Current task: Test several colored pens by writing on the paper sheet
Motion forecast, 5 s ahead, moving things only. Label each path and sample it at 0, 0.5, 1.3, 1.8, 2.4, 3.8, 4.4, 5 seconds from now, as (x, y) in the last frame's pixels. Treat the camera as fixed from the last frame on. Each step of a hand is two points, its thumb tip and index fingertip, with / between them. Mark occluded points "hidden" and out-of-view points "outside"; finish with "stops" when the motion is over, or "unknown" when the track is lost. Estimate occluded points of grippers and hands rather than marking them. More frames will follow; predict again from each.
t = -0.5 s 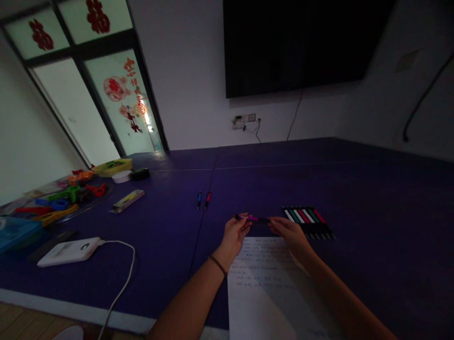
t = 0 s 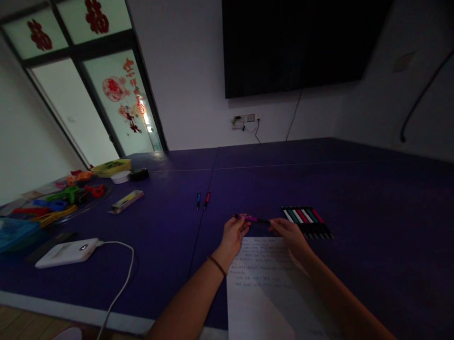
purple and black pen: (255, 220) (252, 228) (261, 232) (261, 236) (265, 236) stops
left hand: (245, 218)/(244, 216) (243, 216)/(245, 219) (265, 234)/(262, 224) (265, 234)/(263, 230) (268, 237)/(271, 234) (267, 236)/(269, 233) (264, 232)/(267, 233) (268, 240)/(270, 232)
right hand: (269, 221)/(268, 225) (266, 223)/(262, 233) (262, 239)/(261, 244) (266, 222)/(267, 238) (267, 226)/(264, 217) (282, 215)/(266, 215) (284, 214)/(265, 215) (271, 220)/(265, 216)

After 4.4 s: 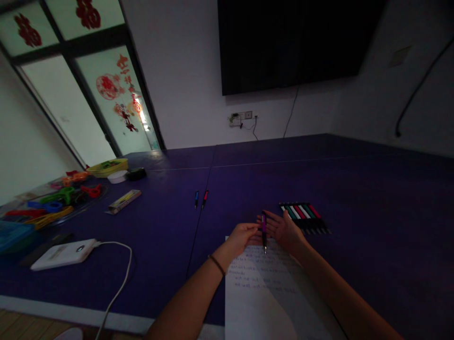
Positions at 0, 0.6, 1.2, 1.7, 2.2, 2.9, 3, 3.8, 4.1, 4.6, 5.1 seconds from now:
left hand: (262, 229)/(265, 230) (266, 236)/(268, 229) stops
right hand: (282, 211)/(263, 212) (269, 217)/(263, 212) (266, 222)/(262, 212) (266, 224)/(262, 214) (268, 218)/(263, 211) (265, 223)/(262, 212) stops

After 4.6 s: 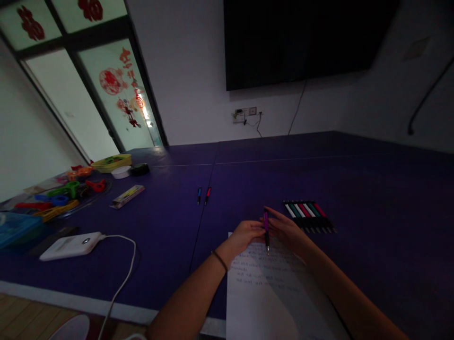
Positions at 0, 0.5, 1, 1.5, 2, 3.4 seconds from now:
purple and black pen: (267, 230) (267, 231) (267, 232) (266, 231) (267, 232) (281, 220)
left hand: (269, 234)/(271, 228) (269, 234)/(271, 229) (269, 235)/(271, 229) (268, 234)/(271, 228) (269, 234)/(271, 229) (286, 254)/(288, 239)
right hand: (269, 219)/(265, 208) (268, 220)/(264, 209) (269, 221)/(265, 211) (268, 221)/(264, 209) (268, 221)/(264, 210) (275, 211)/(276, 215)

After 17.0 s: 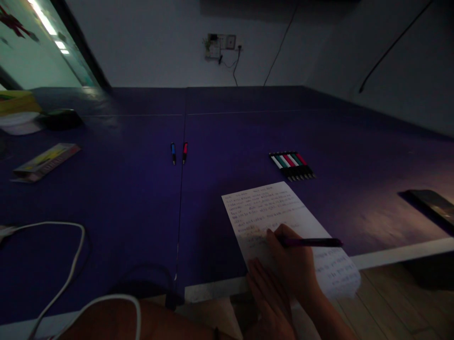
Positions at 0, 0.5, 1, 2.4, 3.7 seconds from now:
purple and black pen: (306, 242) (305, 241) (315, 235) stops

